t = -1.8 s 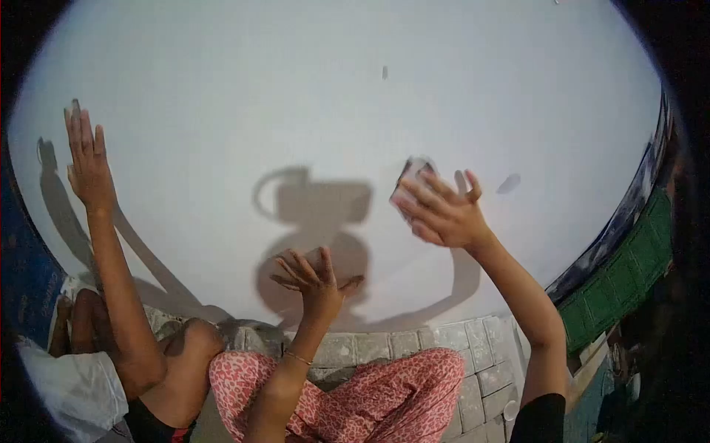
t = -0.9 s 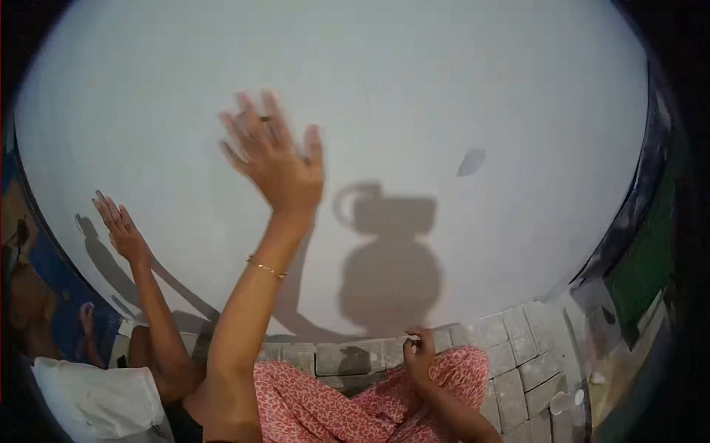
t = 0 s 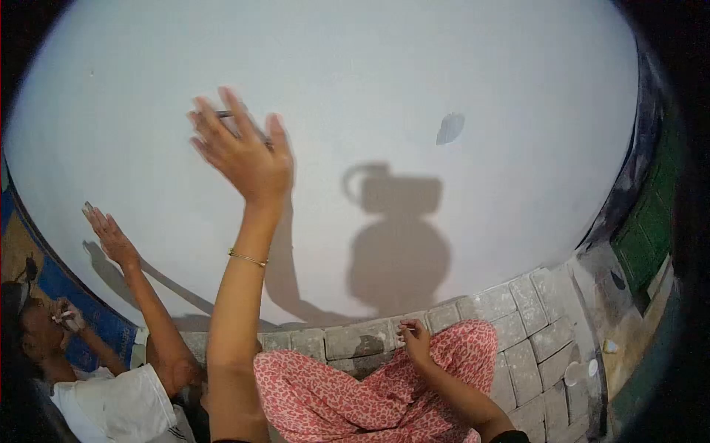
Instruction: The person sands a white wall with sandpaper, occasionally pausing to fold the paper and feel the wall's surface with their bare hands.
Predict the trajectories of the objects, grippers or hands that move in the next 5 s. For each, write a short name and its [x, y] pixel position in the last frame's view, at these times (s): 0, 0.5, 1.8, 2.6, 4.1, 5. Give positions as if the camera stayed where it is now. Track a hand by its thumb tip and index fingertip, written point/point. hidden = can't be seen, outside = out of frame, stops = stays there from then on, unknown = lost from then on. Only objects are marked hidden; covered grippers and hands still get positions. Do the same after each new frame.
folded brown sandpaper: [240, 130] [285, 170] [294, 246] [341, 292] [335, 290] [327, 292]
left hand: [299, 124]/[262, 86] [315, 188]/[305, 152] [275, 251]/[241, 235] [335, 301]/[327, 248] [317, 285]/[280, 228] [303, 285]/[264, 232]
right hand: [401, 326]/[402, 322] [399, 327]/[399, 323] [393, 330]/[393, 327] [359, 300]/[367, 289] [372, 289]/[364, 283] [358, 295]/[363, 280]

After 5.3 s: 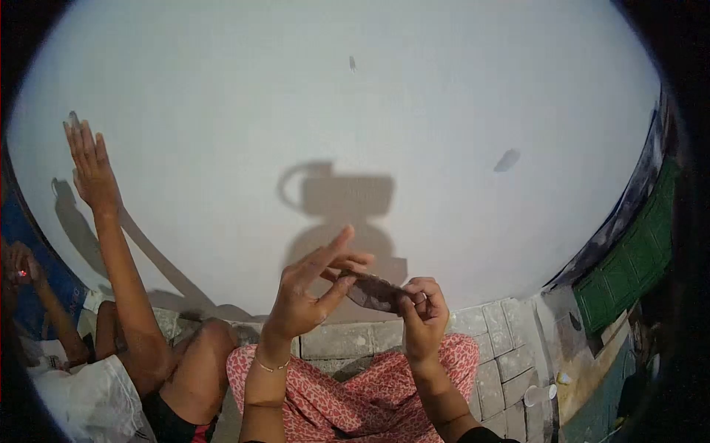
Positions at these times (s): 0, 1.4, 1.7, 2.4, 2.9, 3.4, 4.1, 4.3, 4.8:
folded brown sandpaper: [376, 292] [389, 278] [382, 275] [386, 276] [388, 293] [387, 305] [390, 300] [386, 298] [463, 217]
left hand: [353, 280]/[351, 226] [378, 282]/[376, 242] [371, 273]/[363, 234] [369, 275]/[360, 231] [369, 280]/[365, 230] [380, 288]/[372, 244] [380, 283]/[373, 236] [379, 280]/[382, 254] [353, 244]/[322, 208]
right hand: [400, 299]/[409, 288] [400, 298]/[404, 281] [397, 302]/[398, 283] [399, 301]/[407, 290] [398, 302]/[402, 286] [399, 298]/[406, 286] [398, 299]/[411, 290] [396, 301]/[407, 285] [461, 229]/[468, 227]

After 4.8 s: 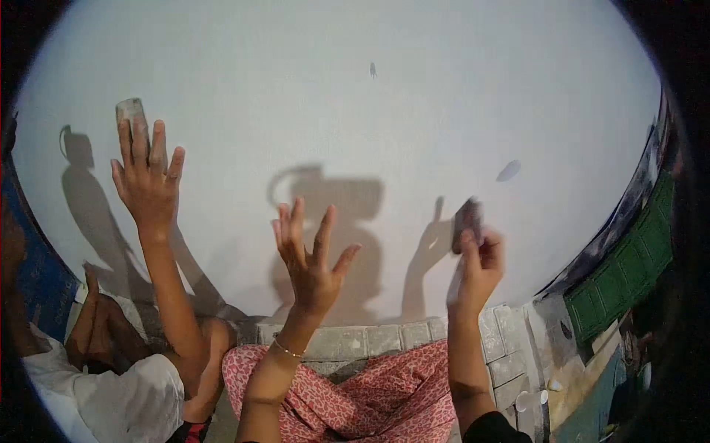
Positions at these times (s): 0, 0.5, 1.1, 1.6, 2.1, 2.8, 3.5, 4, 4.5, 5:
folded brown sandpaper: [467, 224] [439, 159] [438, 161] [437, 162] [397, 182] [384, 173] [422, 133] [489, 95] [389, 119] [376, 138]
left hand: [360, 247]/[332, 209] [351, 248]/[309, 204] stops
right hand: [465, 235]/[472, 234] [413, 191]/[431, 155] [408, 193]/[426, 155] [409, 195]/[427, 157] [388, 215]/[384, 181] [386, 207]/[366, 181] [413, 175]/[410, 133] [455, 130]/[480, 91] [396, 165]/[383, 123] [372, 184]/[365, 151]

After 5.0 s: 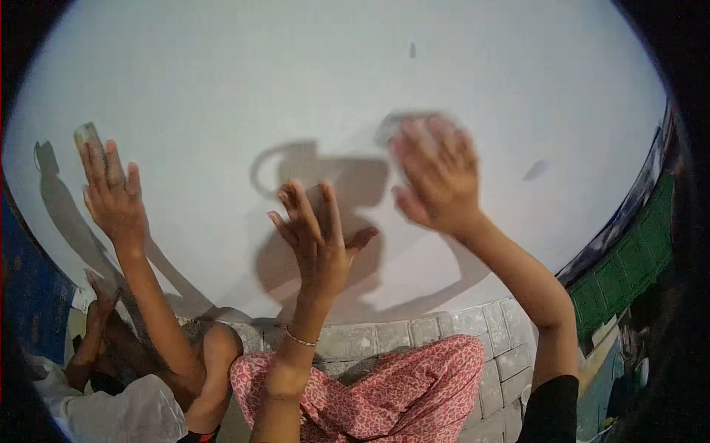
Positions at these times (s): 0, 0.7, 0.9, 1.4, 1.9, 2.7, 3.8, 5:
folded brown sandpaper: [407, 131] [531, 124] [442, 166] [517, 155] [462, 178] stops
left hand: [377, 233]/[319, 183] [379, 233]/[312, 199] [380, 238]/[317, 204] unknown
right hand: [401, 182]/[395, 145] [489, 147]/[528, 118] [441, 199]/[436, 167] [483, 181]/[508, 150] [442, 210]/[446, 179] stops

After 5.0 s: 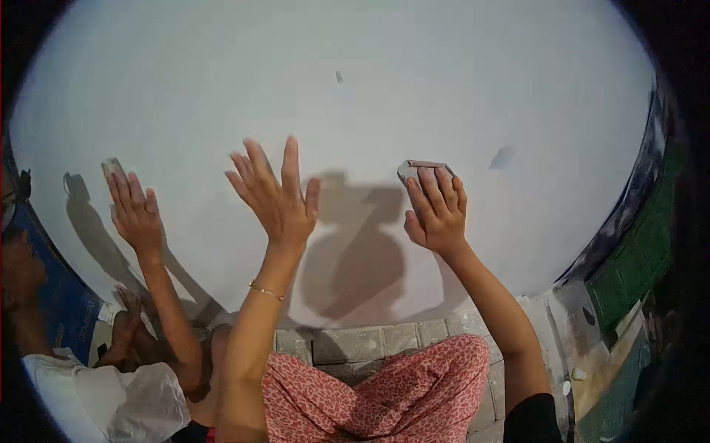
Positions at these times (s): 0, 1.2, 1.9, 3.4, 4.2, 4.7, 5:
folded brown sandpaper: [425, 177] [329, 104] [307, 177] [350, 201] [357, 208] stops
left hand: [318, 176]/[290, 138] [338, 236]/[304, 210] [324, 232]/[281, 213] [359, 252]/[342, 211] stops
right hand: [414, 209]/[411, 179] [340, 158]/[322, 120] [334, 217]/[309, 192] [354, 243]/[347, 219] [479, 438]/outside [471, 426]/outside [469, 425]/outside

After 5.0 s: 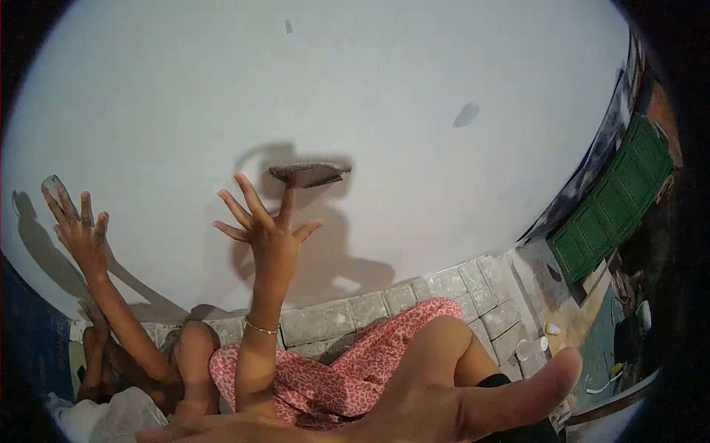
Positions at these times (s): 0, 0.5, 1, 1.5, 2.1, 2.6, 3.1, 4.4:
folded brown sandpaper: [310, 175] [310, 176] [309, 176] [310, 177] [309, 173] [296, 158] [304, 183] [227, 195]
right hand: [501, 412]/outside [491, 411]/outside [490, 393]/outside [442, 279]/[192, 360] [306, 224]/[297, 196] [317, 199]/[298, 180] [326, 211]/[309, 195] [364, 305]/[360, 301]

